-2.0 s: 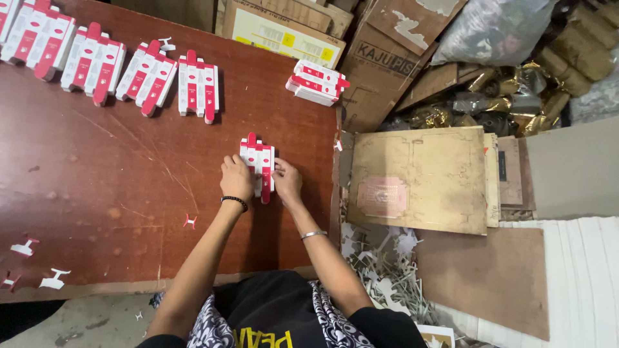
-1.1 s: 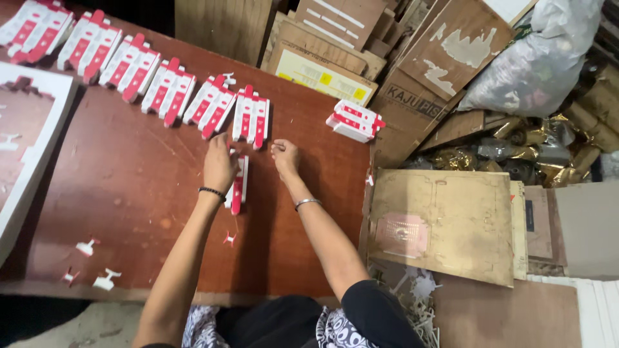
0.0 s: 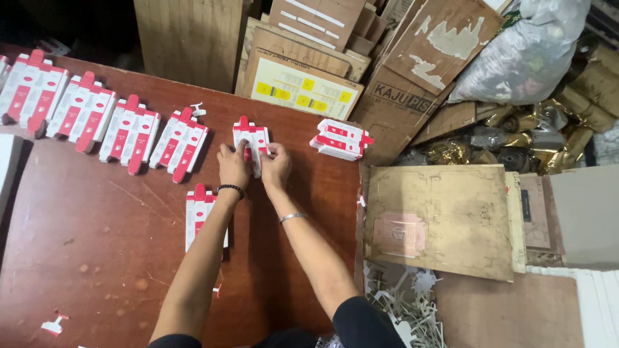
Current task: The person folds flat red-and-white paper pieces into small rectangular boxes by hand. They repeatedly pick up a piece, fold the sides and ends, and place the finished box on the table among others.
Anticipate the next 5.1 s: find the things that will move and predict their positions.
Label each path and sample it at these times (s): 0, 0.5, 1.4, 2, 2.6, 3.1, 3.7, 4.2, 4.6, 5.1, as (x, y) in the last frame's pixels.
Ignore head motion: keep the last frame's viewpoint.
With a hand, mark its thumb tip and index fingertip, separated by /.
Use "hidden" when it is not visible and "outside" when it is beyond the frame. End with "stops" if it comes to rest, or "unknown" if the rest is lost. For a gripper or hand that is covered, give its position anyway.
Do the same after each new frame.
thin bunch of red-and-white carton blanks: hidden hidden (252, 153) (307, 171) (318, 199) (305, 196) (329, 244) (339, 255) (322, 252) (257, 169)
single red-and-white carton blank: hidden hidden hidden hidden hidden hidden hidden hidden (330, 231) (334, 212)
left hand: (249, 163)/(245, 140) (245, 166)/(240, 142) (239, 149)/(235, 145) (308, 196)/(298, 179) (318, 212)/(306, 194) (309, 210)/(299, 182) (325, 257)/(321, 218) (335, 271)/(329, 226) (314, 259)/(320, 224) (241, 179)/(242, 168)
right hand: (261, 152)/(268, 147) (264, 157)/(265, 147) (266, 152)/(268, 148) (314, 188)/(301, 168) (328, 203)/(311, 187) (316, 247)/(313, 195) (337, 295)/(331, 252) (350, 314)/(342, 270) (360, 263)/(345, 252) (352, 238)/(348, 228)

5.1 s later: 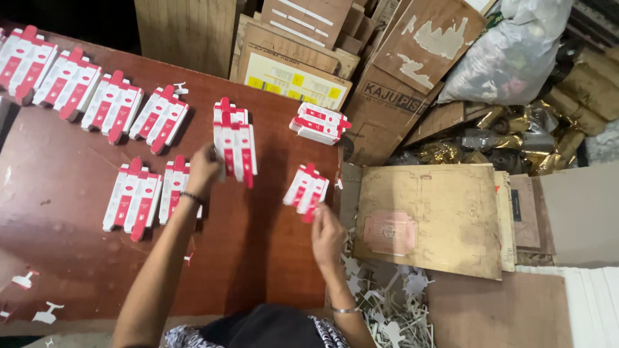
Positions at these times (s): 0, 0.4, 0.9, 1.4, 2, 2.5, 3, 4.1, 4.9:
thin bunch of red-and-white carton blanks: (235, 151) (230, 133) (229, 135) (230, 132) hidden hidden hidden hidden hidden
single red-and-white carton blank: (307, 191) (293, 193) (291, 194) (286, 201) (313, 253) (320, 290) (318, 300) (321, 301) (317, 296)
left hand: (219, 159)/(221, 149) (211, 134)/(210, 123) (215, 146)/(208, 130) (218, 137)/(204, 122) (309, 244)/(304, 232) (314, 284)/(319, 266) (317, 286)/(308, 277) (311, 284)/(310, 275) (314, 289)/(313, 274)
right hand: (320, 213)/(318, 205) (295, 233)/(296, 228) (294, 197)/(324, 178) (301, 198)/(313, 185) (332, 225)/(338, 209) (320, 277)/(337, 250) (323, 280)/(332, 279) (329, 287)/(346, 264) (331, 283)/(338, 269)

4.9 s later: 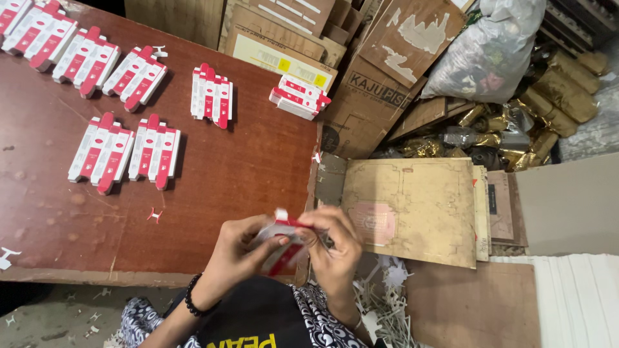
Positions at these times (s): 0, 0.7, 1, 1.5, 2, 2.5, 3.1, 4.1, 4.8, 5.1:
single red-and-white carton blank: (285, 243) (286, 234) (272, 175) (251, 201) (253, 198) (262, 197) (277, 216) (287, 200) (283, 212) (284, 212)
left hand: (283, 241)/(284, 228) (281, 229)/(283, 213) (250, 197)/(243, 178) (231, 222)/(237, 214) (239, 217)/(243, 214) (244, 199)/(245, 185) (256, 225)/(261, 215) (289, 192)/(291, 186) (286, 218)/(294, 205) (286, 213)/(288, 197)
right hand: (299, 228)/(306, 216) (316, 217)/(313, 212) (285, 192)/(284, 184) (260, 220)/(255, 213) (264, 215)/(259, 212) (271, 208)/(264, 201) (279, 219)/(278, 205) (320, 187)/(331, 164) (304, 210)/(312, 197) (300, 203)/(312, 185)

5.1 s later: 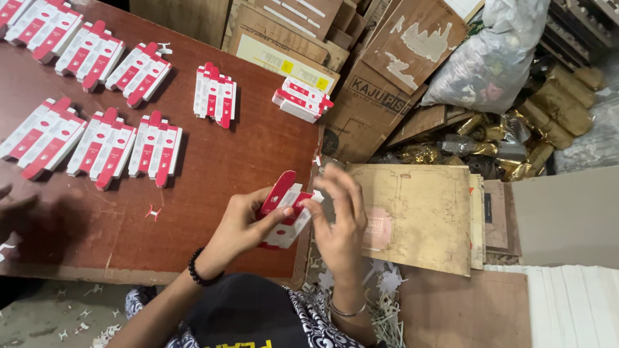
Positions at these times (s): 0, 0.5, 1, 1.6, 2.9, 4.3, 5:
single red-and-white carton blank: (287, 211) (285, 213) (290, 220) (296, 208) (280, 200) (250, 200) (250, 202)
left hand: (289, 211)/(292, 196) (292, 219)/(287, 216) (283, 212)/(284, 206) (278, 212)/(276, 205) (270, 194)/(272, 180) (237, 221)/(241, 216) (237, 207)/(240, 184)
right hand: (304, 202)/(317, 185) (295, 206)/(302, 205) (292, 205)/(304, 177) (297, 218)/(315, 177) (310, 216)/(312, 201) (256, 222)/(251, 214) (262, 213)/(257, 201)

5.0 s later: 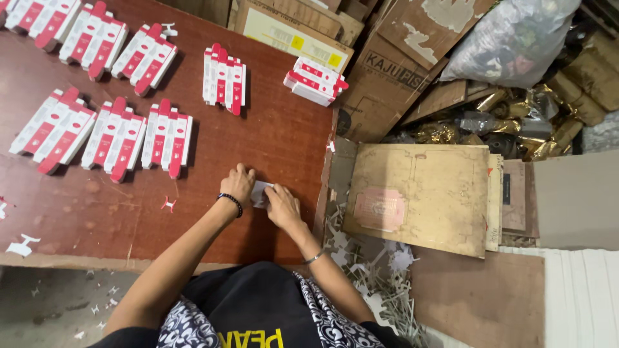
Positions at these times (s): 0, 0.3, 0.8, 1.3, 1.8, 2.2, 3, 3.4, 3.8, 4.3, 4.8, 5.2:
single red-and-white carton blank: (260, 193) (266, 189) (288, 195) (285, 214) (279, 196) (290, 195) (301, 219) (308, 190) (316, 191) (312, 198) (308, 208) (297, 232)
left hand: (248, 199)/(250, 175) (250, 190)/(234, 160) (269, 206)/(272, 200) (269, 224)/(278, 215) (268, 204)/(265, 182) (280, 211)/(272, 181) (278, 226)/(270, 224) (275, 206)/(281, 207) (300, 230)/(278, 183) (297, 233)/(287, 189) (274, 231)/(282, 206) (267, 239)/(262, 233)
right hand: (272, 205)/(267, 193) (271, 198)/(274, 195) (299, 208)/(298, 186) (294, 227)/(293, 207) (267, 219)/(273, 202) (272, 218)/(275, 207) (320, 208)/(328, 206) (308, 209)/(315, 190) (309, 213)/(317, 190) (306, 218)/(310, 199) (301, 227)/(322, 202) (301, 230)/(308, 225)

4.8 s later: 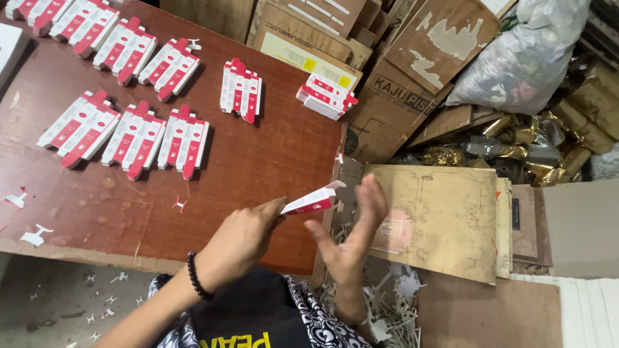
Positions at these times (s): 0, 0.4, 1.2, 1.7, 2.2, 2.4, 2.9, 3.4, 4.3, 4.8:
single red-and-white carton blank: (309, 202) (297, 223) (290, 185) (302, 189) (294, 199) (294, 198) (288, 184) (271, 176) (266, 170) (285, 191)
left hand: (274, 223)/(284, 199) (268, 230)/(263, 224) (279, 189)/(279, 161) (279, 190)/(279, 172) (272, 189)/(281, 182) (274, 190)/(282, 183) (246, 179)/(278, 173) (244, 188)/(249, 177) (271, 90)/(261, 36) (294, 121)/(291, 77)
right hand: (302, 216)/(322, 192) (301, 220)/(308, 216) (305, 197)/(294, 186) (298, 202)/(302, 184) (316, 203)/(309, 189) (317, 203)/(310, 189) (302, 198)/(290, 182) (292, 190)/(317, 161) (285, 184)/(291, 167) (307, 207)/(315, 189)

